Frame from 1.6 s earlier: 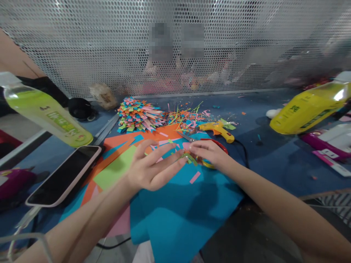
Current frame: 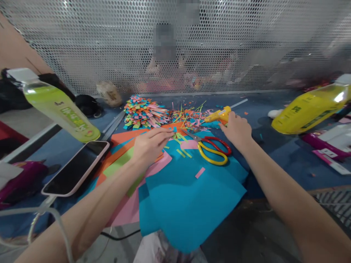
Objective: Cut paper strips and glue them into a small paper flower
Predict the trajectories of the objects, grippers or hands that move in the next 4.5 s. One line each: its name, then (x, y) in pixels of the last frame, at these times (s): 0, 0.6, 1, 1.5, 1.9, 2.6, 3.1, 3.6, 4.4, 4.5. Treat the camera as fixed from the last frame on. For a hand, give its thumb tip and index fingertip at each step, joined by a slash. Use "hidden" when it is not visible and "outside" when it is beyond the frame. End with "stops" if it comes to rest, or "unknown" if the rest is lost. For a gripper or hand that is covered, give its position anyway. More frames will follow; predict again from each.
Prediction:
yellow hot glue gun: (222, 115) (229, 113) (231, 102) (215, 113) (215, 113) (214, 110) (223, 113) (224, 110) (228, 106) (223, 107)
small multicolored paper flower: (177, 135) (177, 136) (177, 134) (178, 134) (178, 134) (179, 151) (178, 151) (179, 151) (174, 145) (174, 143)
left hand: (169, 138)/(174, 136) (171, 139)/(175, 136) (170, 139)/(175, 137) (171, 140)/(174, 139) (171, 140)/(174, 140) (172, 150)/(180, 145) (173, 149)/(179, 146) (173, 150)/(179, 146) (173, 146)/(178, 140) (173, 144)/(177, 138)
right hand: (221, 124)/(230, 117) (227, 122)/(236, 114) (225, 116)/(238, 105) (215, 126)/(219, 108) (212, 127)/(220, 109) (214, 124)/(221, 110) (226, 123)/(231, 113) (227, 116)/(228, 112) (222, 118)/(235, 108) (219, 120)/(231, 109)

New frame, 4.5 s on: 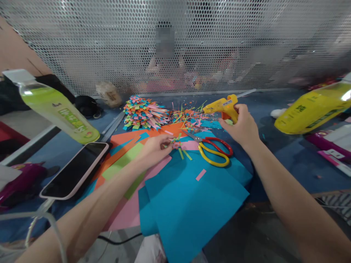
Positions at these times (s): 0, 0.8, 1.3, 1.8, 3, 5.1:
yellow hot glue gun: (224, 107) (215, 112) (215, 113) (220, 112) (214, 118) (228, 127)
small multicolored paper flower: (174, 145) (179, 147) (172, 133) (174, 134) (174, 136) (167, 137)
left hand: (173, 146)/(176, 139) (175, 151)/(184, 138) (171, 131)/(169, 134) (167, 136)/(170, 130) (169, 139)/(173, 134) (165, 138)/(165, 126)
right hand: (220, 120)/(232, 108) (213, 125)/(222, 114) (213, 126)/(221, 113) (213, 128)/(224, 112) (215, 130)/(218, 117) (225, 130)/(232, 128)

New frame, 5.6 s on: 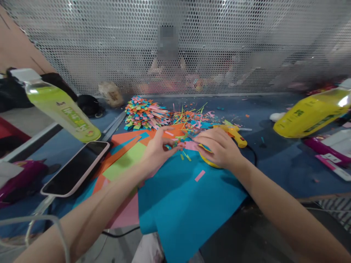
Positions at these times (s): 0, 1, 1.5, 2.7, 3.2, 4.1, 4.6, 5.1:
small multicolored paper flower: (179, 145) (182, 144) (182, 145) (185, 144) (185, 145) (187, 149) stops
left hand: (182, 147)/(174, 131) (184, 147)/(174, 129) (184, 150)/(178, 132) (177, 150)/(181, 141) (185, 150)/(181, 135) (188, 153)/(183, 135) (180, 152)/(183, 141) (179, 152)/(185, 145)
right hand: (199, 146)/(196, 142) (197, 151)/(193, 146) (194, 148)/(190, 132) (194, 153)/(186, 143) (195, 148)/(191, 136) (194, 148)/(191, 137) (196, 149)/(194, 140) (197, 151)/(191, 146)

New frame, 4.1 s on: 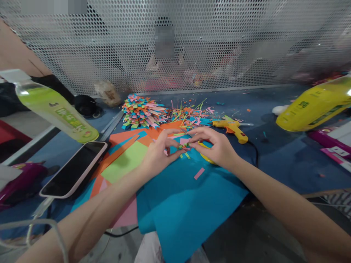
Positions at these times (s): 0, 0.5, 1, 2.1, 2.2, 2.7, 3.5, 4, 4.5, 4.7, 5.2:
small multicolored paper flower: (184, 147) (183, 144) (184, 146) (187, 148) (187, 148) (183, 142) (188, 149) (191, 152) (192, 152) (188, 152) (185, 147)
left hand: (186, 151)/(180, 132) (177, 150)/(180, 139) (176, 150)/(181, 143) (189, 152)/(181, 136) (189, 152)/(181, 136) (174, 147)/(180, 139) (173, 158)/(181, 154) (176, 161)/(185, 160) (177, 159)/(186, 155) (182, 154)/(188, 147) (188, 148)/(180, 135)
right hand: (191, 146)/(189, 134) (193, 147)/(191, 137) (195, 148)/(187, 144) (194, 142)/(192, 133) (194, 143)/(193, 134) (188, 145)/(188, 158) (191, 149)/(190, 160) (192, 151)/(194, 161) (193, 145)/(197, 161) (194, 142)/(196, 160) (192, 142)/(192, 148)

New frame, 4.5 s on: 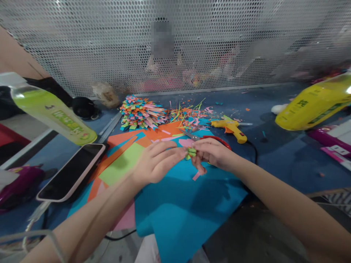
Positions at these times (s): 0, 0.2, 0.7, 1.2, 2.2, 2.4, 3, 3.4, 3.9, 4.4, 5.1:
yellow hot glue gun: (230, 128) (230, 128) (230, 128) (230, 128) (230, 128) (230, 128) (230, 128) (230, 128) (230, 128) (229, 126) (237, 104)
small multicolored paper flower: (190, 153) (185, 153) (183, 149) (183, 146) (184, 145) (184, 144) (168, 138) (166, 149) (168, 147) (167, 150) (166, 153)
short green paper strip: (183, 155) (183, 155) (183, 155) (183, 155) (183, 155) (183, 155) (183, 155) (183, 155) (185, 157) (183, 153) (177, 144)
left hand: (175, 160)/(184, 156) (180, 156)/(185, 148) (186, 149)/(178, 136) (184, 147)/(175, 134) (185, 150)/(178, 139) (184, 150)/(178, 138) (171, 138)/(166, 130) (169, 148)/(170, 140) (187, 159)/(190, 149) (183, 156)/(186, 151) (180, 150)/(184, 147)
right hand: (191, 146)/(195, 162) (191, 143)/(194, 162) (190, 143)/(190, 149) (194, 139)/(193, 149) (190, 144)/(190, 145) (193, 140)/(193, 142) (216, 118)/(224, 129) (223, 128)/(222, 131) (237, 147)/(236, 148) (221, 129)/(238, 129) (234, 113)/(244, 110)

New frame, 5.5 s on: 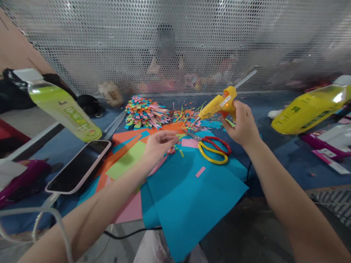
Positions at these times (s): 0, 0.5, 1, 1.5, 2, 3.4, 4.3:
yellow hot glue gun: (221, 104) (209, 113) (209, 114) (207, 113) (224, 121) (232, 130) (232, 130)
small multicolored paper flower: (172, 150) (172, 150) (172, 150) (172, 150) (172, 150) (171, 148) (175, 135)
short green paper strip: (181, 136) (183, 136) (182, 137) (182, 137) (183, 136) (198, 127) (198, 127)
left hand: (182, 140)/(177, 135) (183, 140)/(180, 136) (183, 140)/(180, 137) (183, 140)/(181, 137) (183, 143)/(180, 136) (174, 152)/(170, 147) (176, 135)/(171, 132)
right hand: (220, 119)/(228, 101) (215, 125)/(215, 109) (215, 124)/(214, 110) (215, 124)/(214, 109) (221, 128)/(229, 123) (198, 133)/(199, 138) (203, 129)/(204, 137)

